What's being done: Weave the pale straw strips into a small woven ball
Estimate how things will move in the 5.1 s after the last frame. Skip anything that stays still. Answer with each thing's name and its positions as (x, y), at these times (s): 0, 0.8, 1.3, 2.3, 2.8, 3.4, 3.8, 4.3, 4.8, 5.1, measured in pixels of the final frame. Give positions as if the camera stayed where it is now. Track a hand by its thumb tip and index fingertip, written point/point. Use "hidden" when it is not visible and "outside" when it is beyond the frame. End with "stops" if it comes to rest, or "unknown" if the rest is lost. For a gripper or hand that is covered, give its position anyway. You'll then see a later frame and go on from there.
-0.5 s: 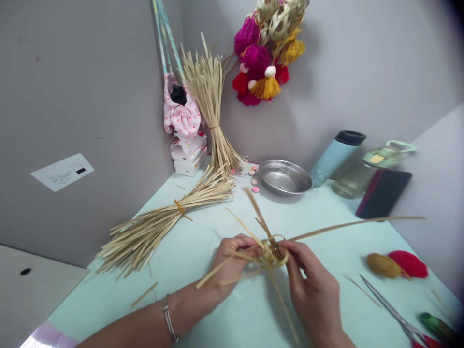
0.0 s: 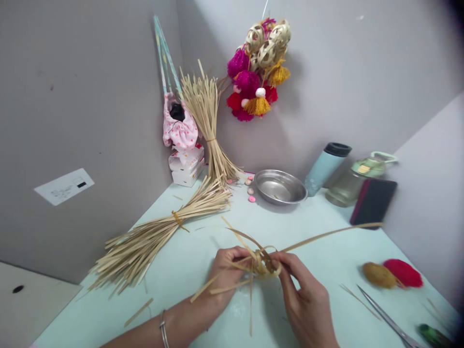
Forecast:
left hand: (264, 259)/(262, 265) (264, 254)/(264, 258) (265, 255)/(255, 254) (259, 259)/(259, 262) (253, 261)/(251, 265) (252, 260)/(255, 265) (255, 265)/(264, 272) (264, 267)/(255, 258) (264, 262)/(256, 259) (266, 261)/(244, 256)
right hand: (277, 264)/(270, 262) (280, 259)/(274, 258) (275, 259)/(272, 260) (266, 262)/(269, 259) (264, 266)/(269, 259) (267, 263)/(273, 262) (272, 265)/(276, 261) (272, 260)/(273, 257) (270, 267)/(270, 259) (268, 262)/(269, 259)

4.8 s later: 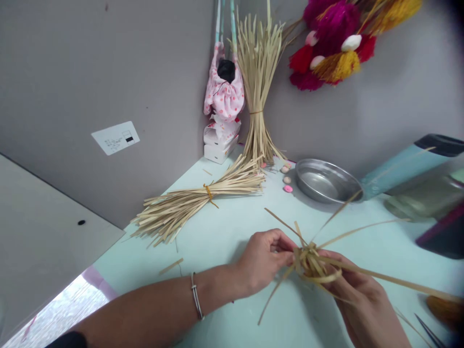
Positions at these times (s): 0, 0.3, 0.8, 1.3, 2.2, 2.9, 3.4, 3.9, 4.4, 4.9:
partly woven straw ball: (311, 263) (309, 262) (311, 260) (313, 264) (315, 265) (330, 258) (313, 255) (323, 259) (314, 260) (316, 259)
left hand: (309, 260)/(297, 253) (316, 260)/(283, 246) (296, 256)/(300, 265) (295, 254)/(291, 258) (298, 264)/(301, 266) (292, 234)/(293, 241) (304, 244)/(290, 243) (301, 245)/(297, 243) (313, 276)/(314, 247) (314, 253)/(305, 246)
right hand: (314, 266)/(310, 257) (315, 261)/(312, 257) (314, 257)/(309, 258) (312, 266)/(311, 259) (328, 280)/(309, 260) (334, 275)/(329, 249) (319, 271)/(314, 243) (332, 268)/(315, 253) (325, 275)/(305, 247) (311, 266)/(311, 241)

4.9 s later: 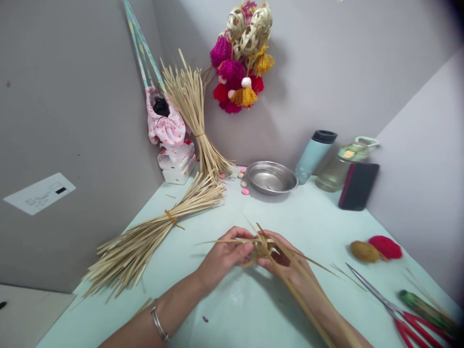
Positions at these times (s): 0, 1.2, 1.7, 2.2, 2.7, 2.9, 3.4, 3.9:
left hand: (255, 244)/(254, 240) (253, 253)/(252, 243) (254, 247)/(251, 237) (256, 252)/(249, 242) (255, 251)/(249, 241) (253, 246)/(250, 240) (251, 240)/(244, 245) (245, 237)/(238, 243)
right hand: (257, 257)/(258, 234) (262, 247)/(255, 234) (267, 240)/(259, 233) (265, 241)/(256, 230) (265, 240)/(255, 235) (266, 238)/(253, 235) (264, 242)/(251, 237) (265, 242)/(251, 241)

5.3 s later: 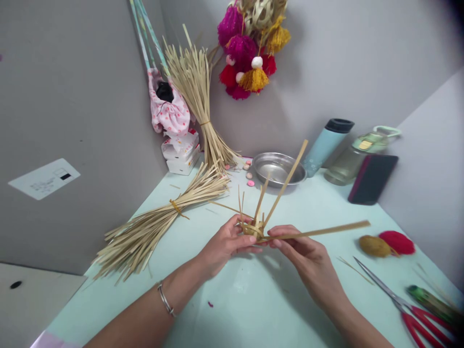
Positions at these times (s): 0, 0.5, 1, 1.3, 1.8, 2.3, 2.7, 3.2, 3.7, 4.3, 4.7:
partly woven straw ball: (254, 232) (258, 232) (264, 239) (258, 251) (255, 255) (262, 237) (262, 237) (249, 229) (260, 242) (266, 245) (264, 244)
left hand: (258, 239)/(254, 225) (260, 242)/(260, 222) (257, 246)/(259, 219) (244, 218)/(253, 229) (242, 218)/(244, 222) (269, 247)/(266, 223) (264, 243)/(263, 227) (255, 228)/(251, 216) (271, 256)/(268, 234) (274, 257)/(272, 235) (270, 255)/(266, 235)
right hand: (275, 241)/(270, 238) (276, 239)/(275, 229) (274, 245)/(265, 228) (266, 265)/(256, 237) (261, 265)/(257, 248) (267, 247)/(271, 235) (266, 248)/(270, 235) (279, 233)/(279, 217) (278, 250)/(264, 247) (276, 246)/(276, 254) (281, 243)/(274, 250)

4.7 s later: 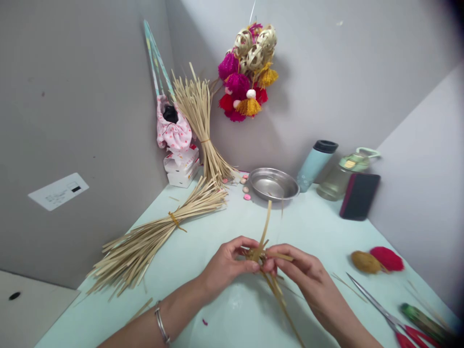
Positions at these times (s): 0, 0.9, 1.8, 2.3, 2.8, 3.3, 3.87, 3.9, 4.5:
partly woven straw ball: (257, 257) (259, 267) (266, 281) (268, 275) (261, 261) (253, 250) (255, 254) stops
left hand: (263, 269)/(260, 249) (269, 269)/(266, 254) (278, 305)/(282, 273) (275, 291)/(276, 263) (263, 259)/(266, 251) (261, 263)/(256, 239) (259, 268)/(261, 242) stops
right hand: (273, 257)/(267, 263) (293, 255)/(290, 258) (280, 247)/(285, 263) (290, 247)/(286, 251) (282, 257)/(275, 265) (271, 263)/(276, 284) (269, 275)/(280, 294) (269, 275)/(280, 295) (267, 263)/(285, 293)

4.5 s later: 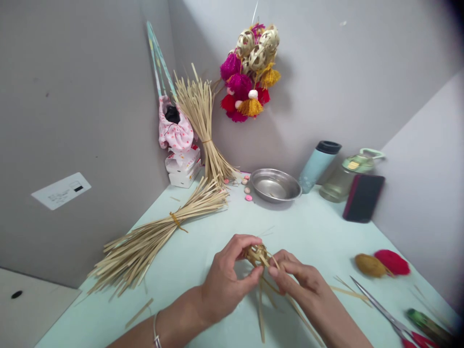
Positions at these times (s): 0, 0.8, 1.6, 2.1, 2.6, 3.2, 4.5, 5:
partly woven straw ball: (257, 255) (257, 254) (258, 255) (253, 250) (273, 278) (274, 288) (244, 235) (264, 256)
left hand: (260, 271)/(262, 244) (261, 268)/(259, 241) (259, 266)/(261, 247) (260, 260)/(251, 241) (271, 282)/(271, 260) (276, 295)/(278, 273) (238, 231)/(237, 234) (258, 251)/(255, 250)
right hand: (268, 265)/(287, 296) (265, 263)/(266, 285) (266, 260)/(272, 286) (269, 265)/(263, 263) (343, 250)/(335, 253) (284, 260)/(287, 268) unknown

